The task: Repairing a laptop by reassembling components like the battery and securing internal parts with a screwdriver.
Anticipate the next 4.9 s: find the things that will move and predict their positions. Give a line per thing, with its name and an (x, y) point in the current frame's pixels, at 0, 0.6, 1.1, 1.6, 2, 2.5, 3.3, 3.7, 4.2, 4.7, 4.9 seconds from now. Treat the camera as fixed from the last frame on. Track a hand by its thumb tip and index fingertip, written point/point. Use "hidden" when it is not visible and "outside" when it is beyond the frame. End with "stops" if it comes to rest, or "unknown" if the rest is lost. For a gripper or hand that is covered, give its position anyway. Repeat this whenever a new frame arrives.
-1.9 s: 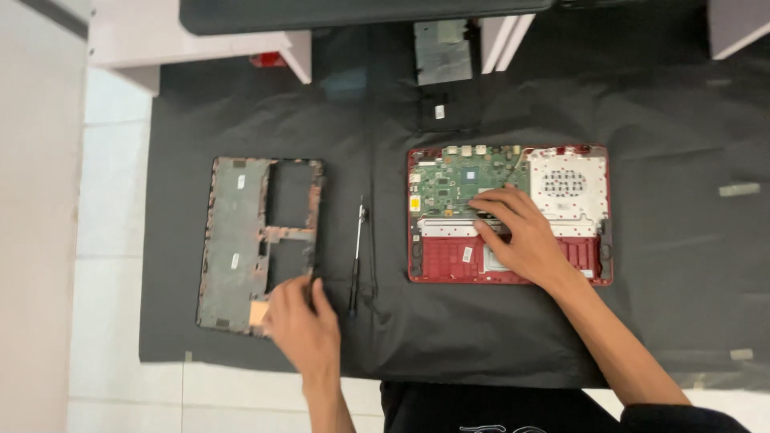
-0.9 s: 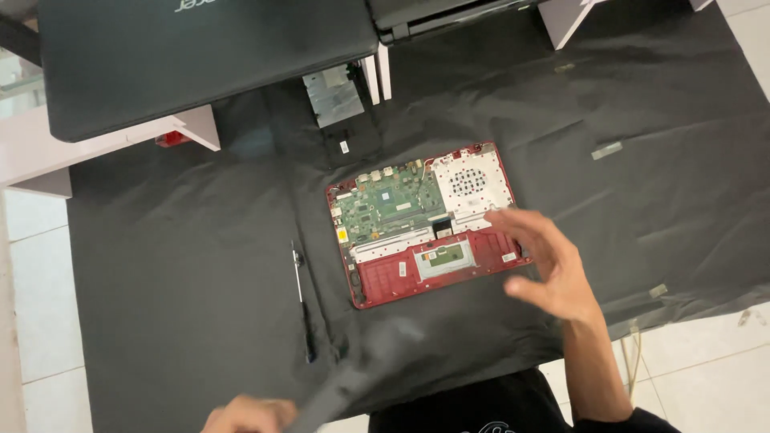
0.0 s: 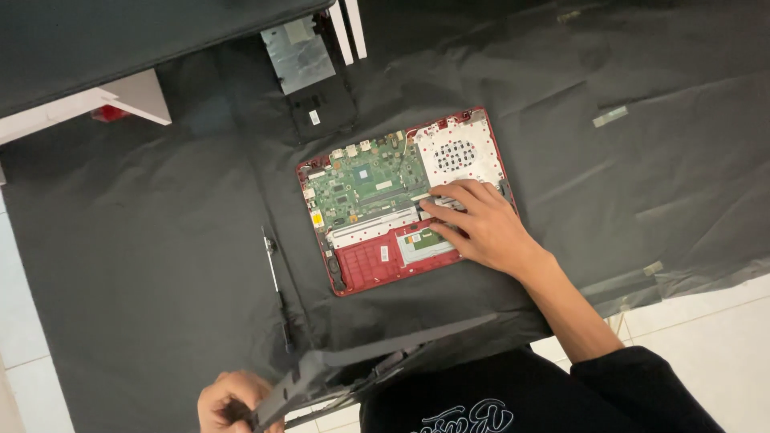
black laptop bottom cover: (373, 368) (380, 366) (385, 358) (379, 354) (361, 309) (413, 246) (409, 207) (406, 203) stops
left hand: (239, 429)/(256, 407) (251, 417)/(264, 401) (255, 421)/(271, 402) (258, 426)/(272, 399) (234, 319)/(283, 311) (306, 297)/(299, 274) (329, 245)/(304, 222) (337, 245)/(303, 225) (347, 240)/(302, 224) stops
right hand: (436, 229)/(425, 204) (433, 218)/(431, 201) (426, 218)/(444, 209) (431, 218)/(442, 209) (454, 277)/(441, 262) (519, 233)/(508, 219) (495, 201)/(510, 158) (491, 210)/(508, 171) (492, 174)/(506, 155) (503, 167)/(510, 156) (502, 167)/(509, 155)

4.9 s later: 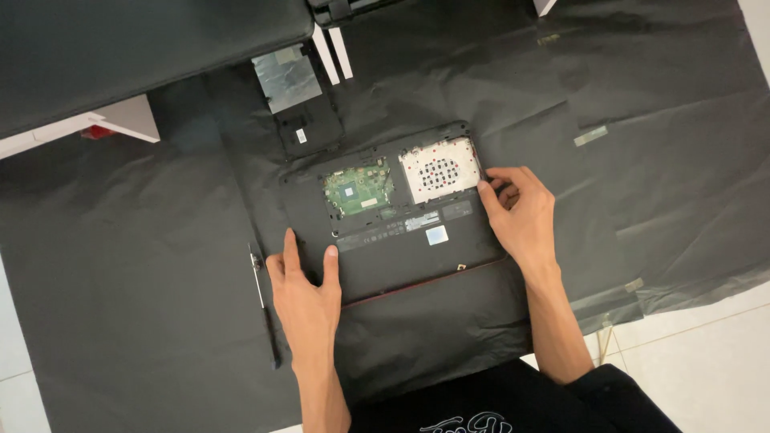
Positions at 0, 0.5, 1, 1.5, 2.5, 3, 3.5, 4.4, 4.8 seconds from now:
black laptop bottom cover: (392, 216) (394, 220) (393, 227) (395, 231) (396, 252) (397, 252) (397, 252) (396, 253) (398, 259)
red laptop: (393, 219) (393, 219) (393, 219) (394, 227) (394, 230) (395, 229) (395, 230) (395, 231) (398, 239)
left hand: (329, 250)/(287, 233) (323, 255)/(287, 237) (309, 213)/(276, 205) (271, 213)/(279, 208) (224, 275)/(254, 243) (202, 281)/(267, 248) (199, 288)/(267, 249) (212, 283)/(261, 243) (221, 262)/(260, 264)
right hand: (482, 183)/(489, 172) (484, 186)/(491, 174) (464, 163)/(476, 144) (502, 142)/(480, 136) (574, 195)/(521, 186) (575, 200)/(522, 194) (575, 204)/(523, 195) (572, 205)/(522, 193) (537, 217)/(517, 207)

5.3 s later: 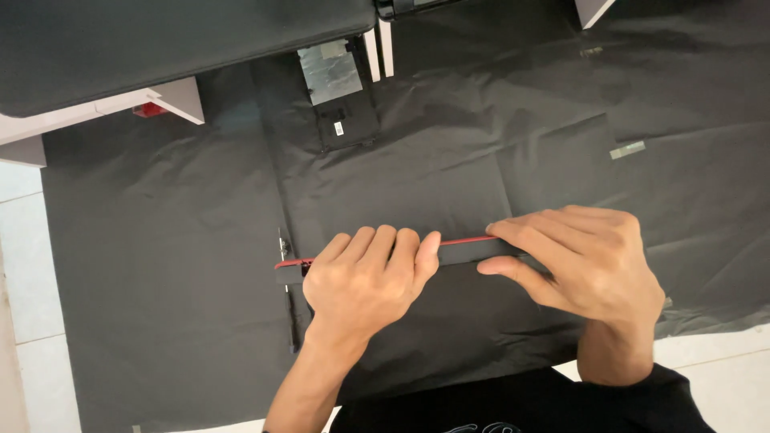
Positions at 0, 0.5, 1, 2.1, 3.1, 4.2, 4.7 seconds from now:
black laptop bottom cover: (450, 255) (456, 276) (447, 244) (448, 253) (464, 253) (457, 260) (456, 254)
red laptop: (450, 243) (456, 259) (448, 225) (449, 237) (464, 223) (457, 232) (457, 228)
left hand: (434, 230)/(391, 268) (284, 277)/(321, 260) (376, 269)/(295, 240) (382, 274)/(301, 254) (388, 280)/(287, 236) (387, 276)/(299, 245) (387, 265)/(298, 239)
right hand: (480, 264)/(501, 229) (620, 256)/(563, 224) (539, 236)/(554, 196) (558, 226)/(556, 200) (574, 218)/(595, 171) (565, 223)/(573, 185) (567, 238)/(576, 175)

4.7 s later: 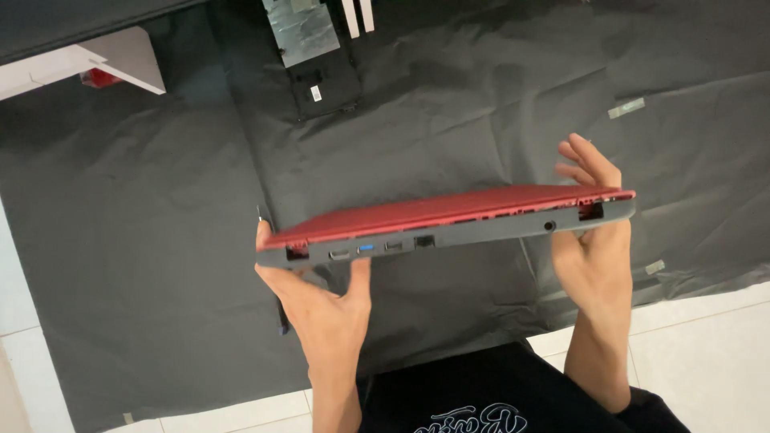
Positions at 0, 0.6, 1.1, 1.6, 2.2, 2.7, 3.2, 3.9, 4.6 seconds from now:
black laptop bottom cover: (445, 238) (439, 242) (442, 271) (438, 299) (437, 315) (405, 336) (390, 334) (314, 285) (217, 289)
red laptop: (445, 209) (440, 211) (441, 218) (436, 228) (432, 224) (439, 218) (488, 200) (511, 188) (506, 180)
left hand: (369, 251)/(267, 228) (364, 241)/(268, 221) (361, 252)/(273, 229) (358, 274)/(303, 248) (355, 285)/(269, 259) (320, 320)/(245, 309) (314, 322)/(249, 323) (240, 314)/(205, 324) (149, 343)/(152, 345)
right hand: (565, 214)/(578, 144) (554, 201)/(589, 171) (535, 228)/(563, 179) (559, 306)/(563, 190) (536, 233)/(526, 198) (541, 232)/(534, 198) (637, 235)/(647, 206) (664, 212)/(677, 208) (712, 245)/(692, 213)

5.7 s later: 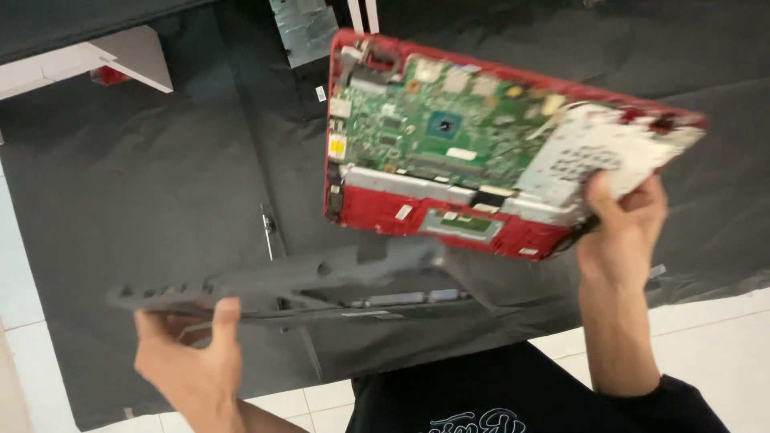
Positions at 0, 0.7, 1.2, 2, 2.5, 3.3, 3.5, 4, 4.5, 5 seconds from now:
black laptop bottom cover: (307, 291) (407, 246) (404, 240) (403, 231) (404, 231) (412, 234) (408, 237) (408, 236) (412, 233) (416, 228)
red laptop: (487, 154) (404, 223) (404, 233) (403, 227) (404, 227) (410, 211) (406, 215) (407, 215) (410, 215) (414, 212)
left hand: (228, 298)/(186, 292) (337, 231)/(278, 238) (339, 218)/(281, 215) (341, 206)/(280, 194) (318, 200)/(284, 193) (228, 284)/(251, 236) (224, 285)/(246, 237) (214, 296)/(235, 236) (220, 280)/(241, 238) (248, 266)/(254, 232)
right hand: (600, 175)/(617, 152) (491, 204)/(489, 195) (506, 197)/(486, 190) (530, 184)/(501, 183) (514, 191)/(504, 179) (586, 205)/(542, 180) (595, 206)/(547, 174) (599, 201)/(559, 172) (589, 202)/(566, 176) (355, 274)/(354, 215)

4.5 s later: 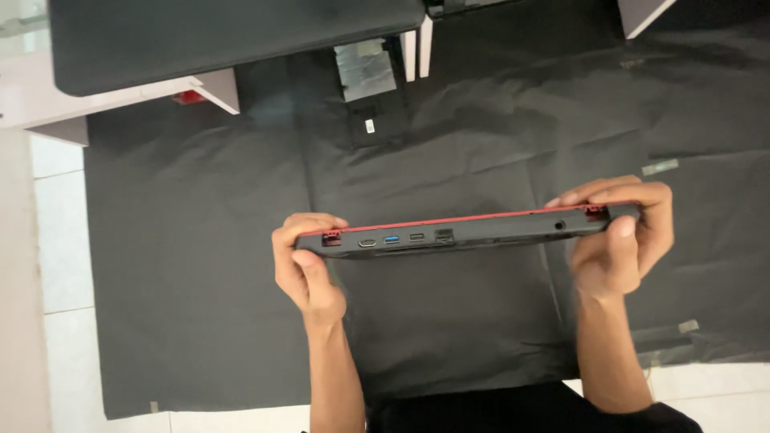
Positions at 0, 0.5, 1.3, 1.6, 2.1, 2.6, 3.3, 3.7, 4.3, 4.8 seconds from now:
black laptop bottom cover: (463, 236) (469, 230) (471, 237) (471, 233) (466, 237) (449, 244) (454, 238) (445, 242) (462, 251) (458, 243)
red laptop: (463, 220) (469, 216) (471, 223) (470, 219) (465, 225) (447, 234) (451, 224) (443, 229) (461, 238) (459, 230)
left hand: (303, 256)/(317, 228) (327, 247)/(330, 222) (354, 255)/(343, 229) (343, 250)/(333, 227) (342, 260)/(336, 234) (288, 259)/(333, 233) (285, 256)/(338, 234) (313, 254)/(308, 232) (377, 271)/(353, 244) (395, 255)/(366, 232)
right hand: (621, 221)/(601, 201) (413, 264)/(418, 214) (382, 264)/(392, 230) (348, 263)/(353, 225) (351, 266)/(352, 229) (337, 270)/(340, 237) (336, 257)/(345, 231) (358, 265)/(367, 228) (404, 271)/(408, 236) (406, 264)/(408, 224)

